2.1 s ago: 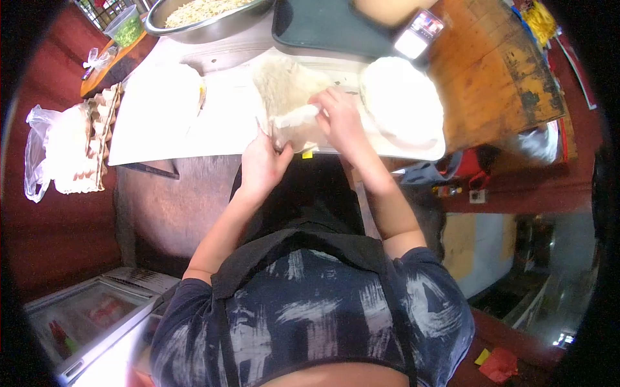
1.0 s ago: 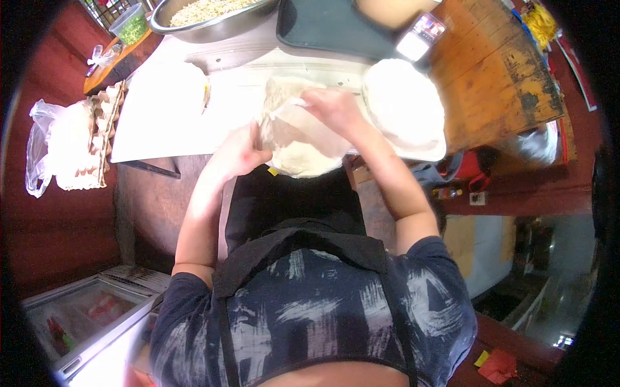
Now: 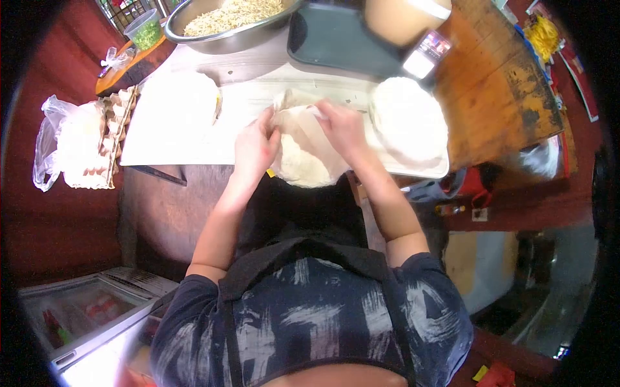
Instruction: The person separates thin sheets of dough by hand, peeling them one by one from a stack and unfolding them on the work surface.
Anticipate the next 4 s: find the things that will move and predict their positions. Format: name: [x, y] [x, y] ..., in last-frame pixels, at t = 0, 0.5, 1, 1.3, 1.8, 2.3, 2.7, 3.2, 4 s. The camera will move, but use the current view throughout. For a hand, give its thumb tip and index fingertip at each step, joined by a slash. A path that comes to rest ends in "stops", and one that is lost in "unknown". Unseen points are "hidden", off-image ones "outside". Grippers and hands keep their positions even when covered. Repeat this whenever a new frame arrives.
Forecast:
stack of round dough sheets: [300, 155] [303, 154] [306, 153] [306, 157] [300, 151] [292, 137] [282, 127] [288, 135] [267, 133]
thin round dough sheet: [314, 137] [318, 135] [322, 135] [322, 140] [325, 135] [328, 124] [337, 120] [333, 128] [325, 135]
left hand: [276, 130]/[272, 109] [274, 133]/[273, 110] [280, 131]/[280, 108] [281, 134]/[285, 107] [272, 135]/[272, 113] [260, 129]/[255, 113] [246, 123]/[237, 110] [252, 118]/[242, 101] [232, 114]/[232, 101]
right hand: [312, 114]/[316, 107] [332, 109]/[333, 104] [319, 110]/[331, 93] [300, 106]/[307, 95] [314, 96]/[325, 97] [339, 92]/[348, 99] [356, 86]/[362, 97] [341, 97]/[354, 91] [309, 116]/[318, 95]

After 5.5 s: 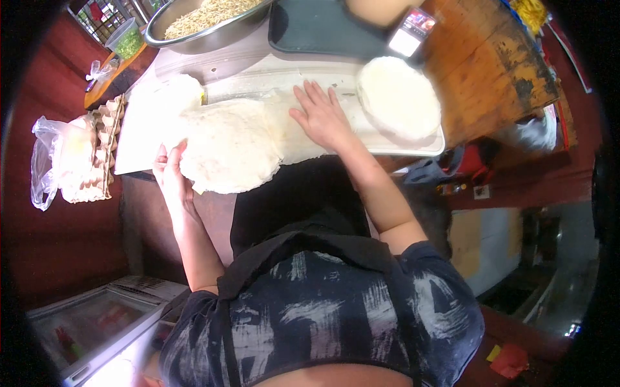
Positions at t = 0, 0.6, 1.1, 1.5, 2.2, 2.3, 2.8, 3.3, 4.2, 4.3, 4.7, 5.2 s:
stack of round dough sheets: [229, 146] [203, 159] [199, 161] [150, 178] [281, 122] [283, 123] [283, 122] [284, 122] [299, 103] stops
thin round dough sheet: hidden [292, 127] [296, 124] [291, 118] [393, 98] [391, 98] [395, 97] stops
left hand: [181, 141]/[179, 129] [152, 160]/[153, 151] [151, 157]/[153, 147] [103, 181]/[108, 164] [242, 116]/[238, 110] [245, 119]/[242, 115] [246, 121]/[242, 118] [243, 124]/[241, 116] [278, 139]/[274, 129] [282, 141]/[273, 126] [289, 147]/[277, 132] [293, 144]/[278, 130]

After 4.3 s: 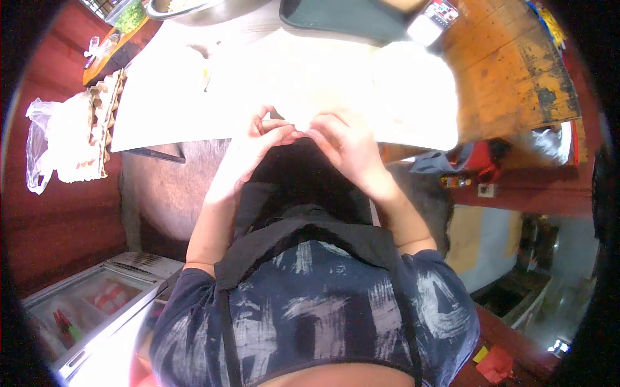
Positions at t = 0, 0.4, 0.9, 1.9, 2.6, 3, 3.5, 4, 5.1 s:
stack of round dough sheets: [310, 82] [310, 80] [309, 79] [313, 78] [309, 77] [296, 78] [279, 72] [283, 86] [275, 108]
thin round dough sheet: hidden hidden hidden hidden hidden [292, 96] [281, 86] [279, 89] [286, 93]
left hand: [289, 122]/[279, 105] [296, 128]/[284, 111] [301, 125]/[284, 109] [306, 113]/[291, 108] [290, 109]/[277, 107] [280, 101]/[273, 90] [261, 98]/[251, 76] [251, 90]/[243, 66] [244, 88]/[241, 71]
right hand: [316, 130]/[318, 121] [316, 126]/[319, 122] [317, 121]/[322, 118] [320, 118]/[324, 112] [314, 118]/[313, 109] [304, 104]/[303, 96] [292, 83]/[289, 71] [284, 79]/[288, 76] [303, 77]/[296, 62]

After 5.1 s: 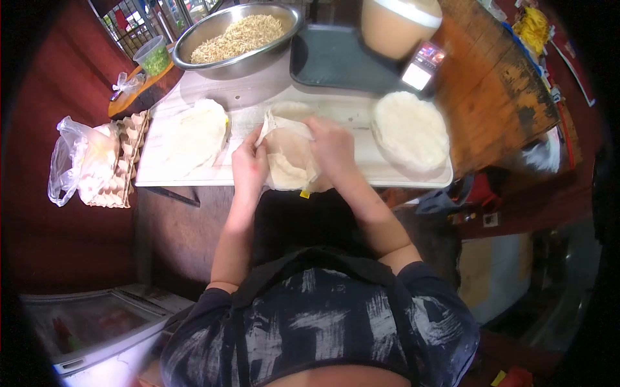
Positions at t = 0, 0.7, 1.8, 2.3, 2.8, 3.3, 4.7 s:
stack of round dough sheets: [289, 160] [282, 155] [237, 134] [238, 132] [210, 139] stops
thin round dough sheet: [298, 147] [309, 155] [315, 124] [333, 121] [368, 120] [313, 149] [315, 141]
left hand: [262, 142]/[259, 126] [257, 135]/[250, 123] [193, 131]/[197, 134] [183, 131]/[186, 134] [285, 162]/[270, 121] [291, 162]/[290, 155] [301, 176]/[307, 177]
right hand: [312, 132]/[306, 119] [307, 130]/[311, 128] [353, 103]/[355, 109] [387, 104]/[385, 112] [382, 89]/[378, 93] [342, 110]/[343, 106] [309, 173]/[312, 171]

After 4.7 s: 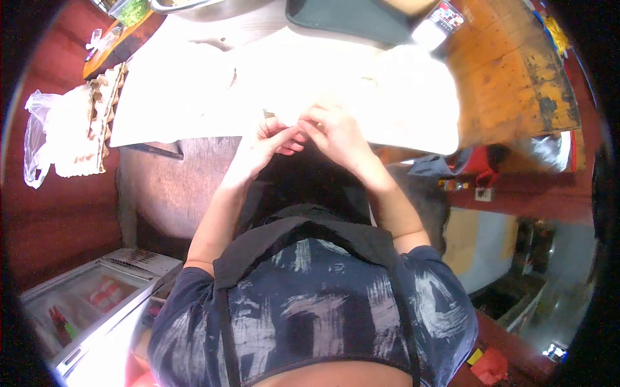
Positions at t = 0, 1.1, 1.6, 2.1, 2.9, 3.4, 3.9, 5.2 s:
thin round dough sheet: [312, 87] [305, 86] [304, 83] [305, 85] [308, 91] [334, 95] [346, 60] [323, 100]
left hand: [294, 126]/[300, 128] [290, 111]/[286, 120] [284, 112]/[281, 123] [273, 106]/[267, 102] [270, 105]/[266, 77] [335, 112]/[335, 107] [308, 74]/[301, 49] [280, 92]/[279, 78]
right hand: [303, 123]/[306, 121] [302, 107]/[308, 107] [302, 98]/[307, 96] [294, 94]/[298, 92] [300, 115]/[302, 110] [359, 94]/[375, 87] [323, 72]/[325, 64] [297, 85]/[301, 86]

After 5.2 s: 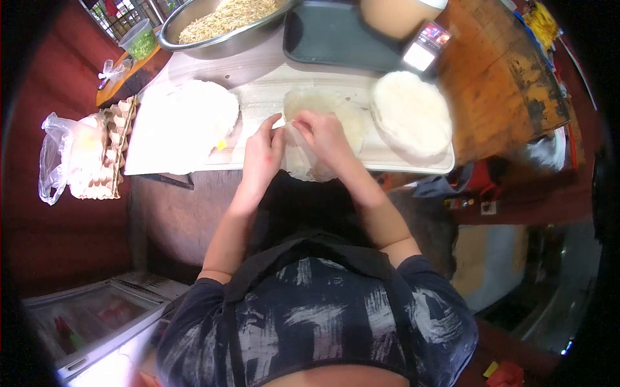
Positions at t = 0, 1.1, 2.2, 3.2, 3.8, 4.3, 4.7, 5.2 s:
thin round dough sheet: [320, 134] [313, 144] [308, 153] [303, 148] [303, 146] [299, 147] [299, 148] [291, 155]
left hand: [281, 128]/[279, 115] [275, 129]/[273, 114] [285, 128]/[276, 121] [273, 116]/[267, 116] [275, 117]/[272, 116] [265, 124]/[265, 118] [262, 123]/[261, 118] [263, 126]/[261, 110]
right hand: [295, 121]/[299, 121] [300, 116]/[301, 114] [289, 126]/[288, 122] [301, 117]/[302, 115] [311, 113]/[316, 109] [296, 110]/[298, 106] [306, 110]/[307, 104] [275, 124]/[275, 118]

